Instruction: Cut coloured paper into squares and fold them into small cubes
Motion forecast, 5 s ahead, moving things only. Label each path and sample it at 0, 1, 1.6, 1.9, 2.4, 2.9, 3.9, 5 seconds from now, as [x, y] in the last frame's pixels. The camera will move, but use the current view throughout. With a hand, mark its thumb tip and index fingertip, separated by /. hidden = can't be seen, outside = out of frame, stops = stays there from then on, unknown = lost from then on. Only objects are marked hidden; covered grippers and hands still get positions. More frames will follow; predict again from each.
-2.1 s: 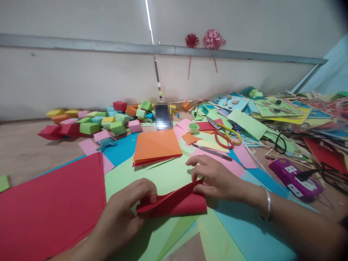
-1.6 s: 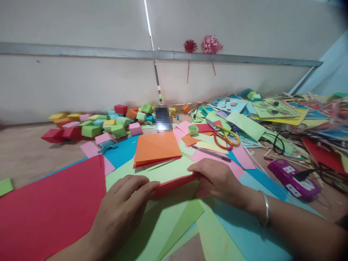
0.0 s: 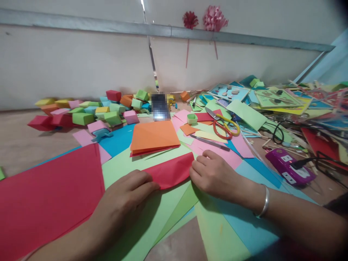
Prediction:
left hand: [152, 186]/[157, 190] [147, 186]/[159, 191] [155, 197]/[161, 197] [162, 181]/[167, 177] [155, 181]/[165, 169] [153, 184]/[171, 173] [168, 177]/[169, 159] [169, 178]/[166, 159]
right hand: [195, 168]/[199, 178] [192, 169]/[195, 178] [188, 179]/[191, 186] [185, 181]/[189, 184] [187, 180]/[192, 185] [197, 184]/[198, 191] [196, 188]/[197, 193] [192, 175]/[191, 176]

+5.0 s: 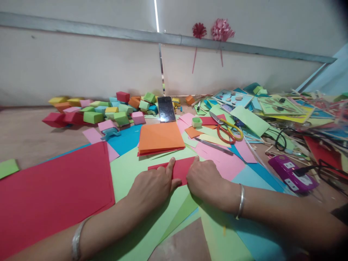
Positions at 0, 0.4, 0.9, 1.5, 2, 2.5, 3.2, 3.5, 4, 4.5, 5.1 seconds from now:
red paper square: [176, 170] [172, 173] [175, 176] [170, 158] [170, 163] [169, 156] [169, 147] [173, 145] [173, 147] [177, 156] [177, 161]
left hand: [173, 179]/[170, 160] [156, 181]/[138, 182] [164, 169]/[167, 154] [166, 158]/[160, 154] [170, 163]/[171, 164] [161, 159]/[167, 154] [163, 154]/[164, 145] [151, 147]/[155, 135] [158, 151]/[154, 140] [158, 153]/[162, 155] [159, 153]/[159, 159]
right hand: [195, 177]/[194, 178] [198, 177]/[193, 176] [201, 159]/[197, 161] [176, 156]/[175, 150] [179, 159]/[180, 154] [190, 152]/[177, 146] [188, 145]/[191, 151] [192, 143]/[201, 149] [188, 145]/[190, 136] [193, 139]/[195, 141] [191, 141]/[192, 145]

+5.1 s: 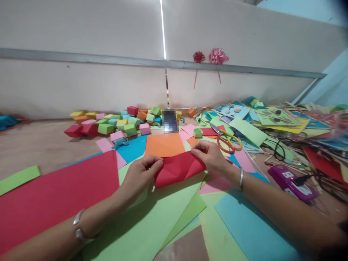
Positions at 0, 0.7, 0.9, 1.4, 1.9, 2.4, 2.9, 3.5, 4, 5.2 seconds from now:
red paper square: [179, 169] [179, 178] [179, 177] [176, 178] [182, 176] [180, 178] [176, 181] [178, 178] [180, 178] [175, 179]
left hand: [164, 161]/[163, 167] [163, 171]/[165, 173] [163, 171]/[164, 172] [160, 173]/[162, 178] [176, 167]/[172, 175] [171, 179]/[181, 169] [170, 181]/[180, 175] [170, 182]/[183, 166] [171, 182]/[183, 167] [138, 191]/[145, 185]
right hand: [192, 150]/[193, 154] [192, 159]/[192, 164] [191, 158]/[192, 162] [187, 162]/[192, 163] [187, 162]/[193, 164] [186, 162]/[191, 163] [182, 179]/[188, 177] [195, 195]/[184, 190] [214, 185]/[208, 183] [194, 182]/[195, 185]

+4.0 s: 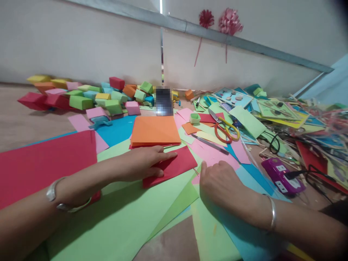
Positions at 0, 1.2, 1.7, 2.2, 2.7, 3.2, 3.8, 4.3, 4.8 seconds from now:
red paper square: [172, 166] [166, 167] [172, 164] [180, 164] [165, 190] [172, 165] stops
left hand: [161, 170]/[176, 155] [123, 179]/[131, 172] [156, 165]/[163, 150] [154, 159]/[158, 167] [134, 185]/[153, 186] [142, 206]/[164, 191] [150, 204]/[165, 200] [154, 200]/[161, 206] [161, 194]/[163, 202]
right hand: [207, 175]/[201, 172] [187, 171]/[188, 174] [187, 153]/[189, 142] [195, 178]/[191, 171] [179, 214]/[187, 213] [186, 186]/[192, 186] [188, 176]/[193, 181] stops

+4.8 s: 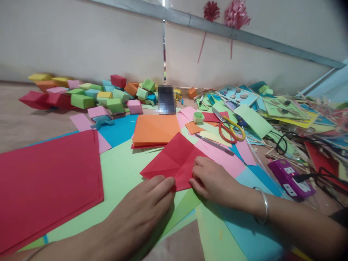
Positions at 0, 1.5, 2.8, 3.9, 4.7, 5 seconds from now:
red paper square: [177, 165] [178, 165] [176, 174] stops
left hand: [165, 197]/[167, 205] [162, 202]/[181, 189] [170, 224]/[173, 198] [167, 222]/[175, 206] [171, 220]/[186, 198] [172, 222]/[184, 199]
right hand: [191, 179]/[197, 183] [200, 189]/[207, 177] [199, 187]/[200, 196] [181, 183]/[188, 177] [183, 180]/[188, 176] [186, 191]/[193, 172]

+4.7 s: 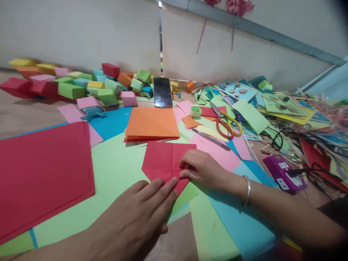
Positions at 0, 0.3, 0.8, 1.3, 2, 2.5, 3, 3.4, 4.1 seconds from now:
left hand: [165, 213]/[180, 191] [166, 214]/[179, 193] [179, 211]/[186, 186] [159, 219]/[177, 202] [139, 226]/[179, 205] [162, 210]/[171, 194] [161, 228]/[171, 198] [164, 239]/[174, 206] [164, 237]/[174, 210]
right hand: [178, 174]/[183, 170] [181, 185]/[188, 166] [199, 170]/[202, 161] [198, 171]/[203, 162] [197, 154]/[186, 156] [194, 159]/[181, 162] [193, 185]/[192, 188] [178, 183]/[190, 173] [176, 177]/[189, 174]

